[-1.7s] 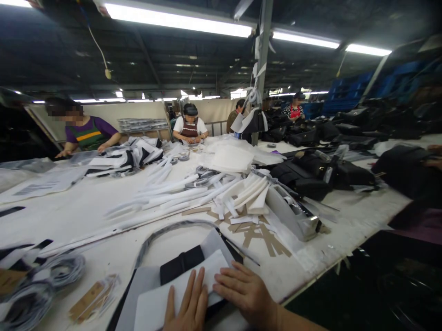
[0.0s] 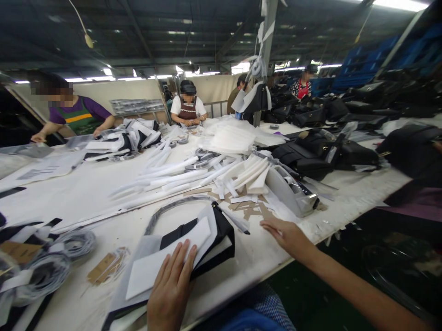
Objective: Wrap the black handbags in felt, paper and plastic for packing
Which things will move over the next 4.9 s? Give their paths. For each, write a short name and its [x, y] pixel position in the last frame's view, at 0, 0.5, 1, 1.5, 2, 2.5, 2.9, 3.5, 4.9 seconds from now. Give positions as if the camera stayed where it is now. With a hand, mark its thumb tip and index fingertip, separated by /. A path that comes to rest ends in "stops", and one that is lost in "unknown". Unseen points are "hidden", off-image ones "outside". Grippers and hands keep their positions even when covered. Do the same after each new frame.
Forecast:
black handbag wrapped in white felt and foam: [176, 253] [174, 251] [172, 251] [169, 253] [163, 246] [163, 245] [170, 249] [174, 248] [169, 266]
translucent paper strip: hidden [274, 205] [258, 268] [235, 310] stops
translucent paper strip: hidden hidden hidden [262, 200] [215, 301] [215, 297] [215, 294] [204, 313] [196, 210]
left hand: [184, 270]/[194, 248] [181, 268]/[190, 245] [176, 267]/[186, 242] [173, 268]/[184, 243] [167, 260]/[168, 234] [166, 262]/[169, 236] [170, 264]/[183, 240] [186, 263]/[196, 246] [184, 285]/[195, 264]
right hand: [265, 227]/[258, 226] [283, 208]/[278, 207] [260, 252]/[258, 252] [267, 193]/[265, 193] [222, 286]/[218, 277] unknown

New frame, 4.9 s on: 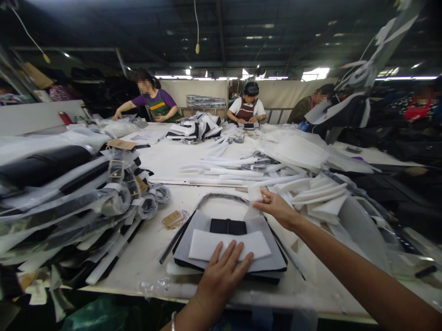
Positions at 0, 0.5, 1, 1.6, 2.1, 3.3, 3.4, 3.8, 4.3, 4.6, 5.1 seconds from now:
translucent paper strip: [257, 207] [256, 244] [260, 248] [265, 248] [264, 282] [269, 299] [270, 309] [270, 315] [264, 259] [259, 255] [258, 252]
left hand: [240, 268]/[253, 255] [245, 264]/[250, 249] [236, 262]/[253, 247] [242, 262]/[253, 249] [242, 263]/[250, 250] [253, 265]/[260, 255] [253, 266]/[261, 256] [252, 266]/[261, 256] [251, 266]/[259, 257] [251, 264]/[255, 261] [251, 262]/[255, 259]
right hand: [252, 203]/[252, 193] [272, 259]/[253, 251] [276, 258]/[260, 249] [294, 256]/[276, 250] [282, 279]/[260, 268] [279, 286]/[267, 274] [281, 311]/[268, 292] [280, 326]/[266, 318] [276, 269]/[263, 270] [262, 245]/[254, 250] [257, 243]/[253, 244]

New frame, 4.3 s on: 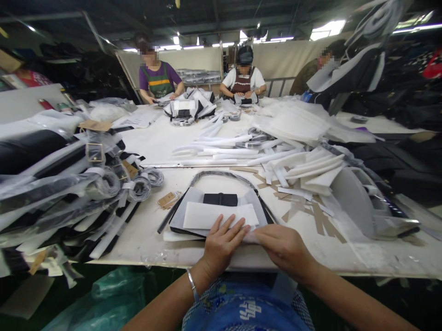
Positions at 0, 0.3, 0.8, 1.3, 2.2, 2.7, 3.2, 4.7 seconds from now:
translucent paper strip: [251, 230] [248, 227] [247, 224] [248, 217] [249, 218] [250, 217] [250, 217] [247, 223]
right hand: [260, 238]/[248, 239] [250, 218]/[242, 223] [246, 216]/[243, 217] [246, 212]/[242, 203] unknown

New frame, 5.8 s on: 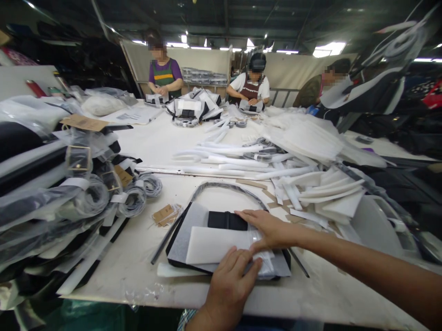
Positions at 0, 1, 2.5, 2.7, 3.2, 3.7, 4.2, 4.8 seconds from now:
black handbag wrapped in white felt and foam: [227, 243] [225, 244] [230, 236] [233, 224] [238, 223] [236, 219] [228, 200] [261, 260]
translucent paper strip: outside outside outside outside [305, 314] [265, 281] [244, 264] outside
translucent paper strip: [262, 257] [261, 257] [266, 229] [264, 207] [268, 208] [264, 200] [250, 176] hidden
left hand: [255, 269]/[262, 262] [255, 270]/[263, 260] [212, 259]/[228, 246] [218, 252]/[225, 230] [222, 247]/[231, 227] [216, 243]/[224, 222] [206, 232]/[206, 210] [255, 286]/[271, 278]
right hand: [251, 249]/[236, 209] [259, 263]/[248, 237] [296, 272]/[285, 262] [375, 268]/[360, 258] outside/[297, 287] [252, 280]/[251, 248] [235, 261]/[234, 237] [280, 240]/[268, 231]

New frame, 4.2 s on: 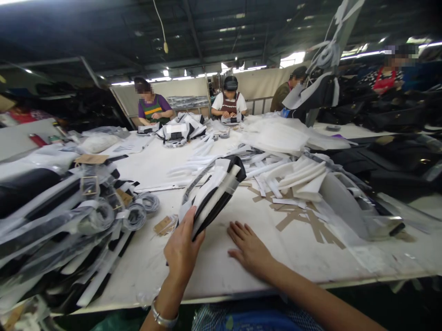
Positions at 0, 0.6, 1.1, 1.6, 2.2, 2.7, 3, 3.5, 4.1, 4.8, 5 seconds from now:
black handbag wrapped in white felt and foam: [211, 198] [242, 239] [249, 248] [252, 244] [255, 241] [257, 242] [256, 241] [248, 239] [255, 239] [256, 238] [252, 239]
translucent paper strip: [238, 253] [265, 295] [227, 202] [216, 207] [240, 266] [243, 271] [243, 281] [247, 273] [247, 275] [247, 303] [244, 287]
translucent paper strip: [224, 175] hidden hidden hidden [283, 238] [283, 238] [280, 234] [282, 235] [284, 237] [285, 237] hidden
left hand: [197, 227]/[193, 207] [241, 261]/[251, 251] [249, 277]/[258, 268] [248, 273]/[256, 262] [244, 276]/[245, 259] [231, 279]/[236, 267] [234, 277]/[238, 259] [232, 276]/[241, 259] [235, 277]/[240, 257] [224, 267]/[236, 252] [225, 268]/[237, 253]
right hand: [229, 251]/[226, 231] [253, 219]/[246, 215] [222, 199]/[224, 194] [215, 196]/[216, 189] [242, 258]/[234, 265] [244, 265]/[238, 271] [249, 273]/[246, 277] [221, 227]/[222, 229] [278, 298]/[262, 292] [256, 313]/[247, 302] [236, 225]/[232, 222]

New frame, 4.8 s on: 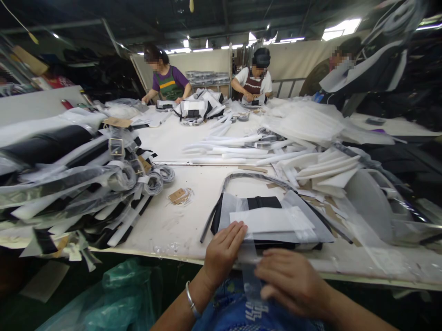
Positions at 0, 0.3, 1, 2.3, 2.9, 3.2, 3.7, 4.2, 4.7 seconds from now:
black handbag wrapped in white felt and foam: [268, 219] [263, 219] [258, 216] [267, 217] [264, 217] [264, 217] [262, 216] stops
translucent paper strip: [250, 271] [249, 258] [248, 248] [254, 289] [260, 263] [260, 271] [250, 235] [242, 224] [240, 219]
translucent paper strip: [300, 222] hidden hidden [298, 219] [293, 216] stops
left hand: [232, 238]/[246, 227] [233, 239]/[246, 229] [238, 241]/[247, 230] [236, 238]/[248, 227] [238, 250]/[246, 224] [240, 238]/[246, 228] [240, 238]/[245, 231] [234, 241]/[243, 229] [241, 244]/[247, 226]
right hand: [261, 280]/[253, 270] [248, 205]/[244, 201] [234, 199]/[233, 204] [261, 289]/[247, 282] [267, 248]/[254, 249] [265, 265]/[252, 262] [257, 225]/[242, 226] [243, 219]/[247, 222] [240, 209]/[240, 203]

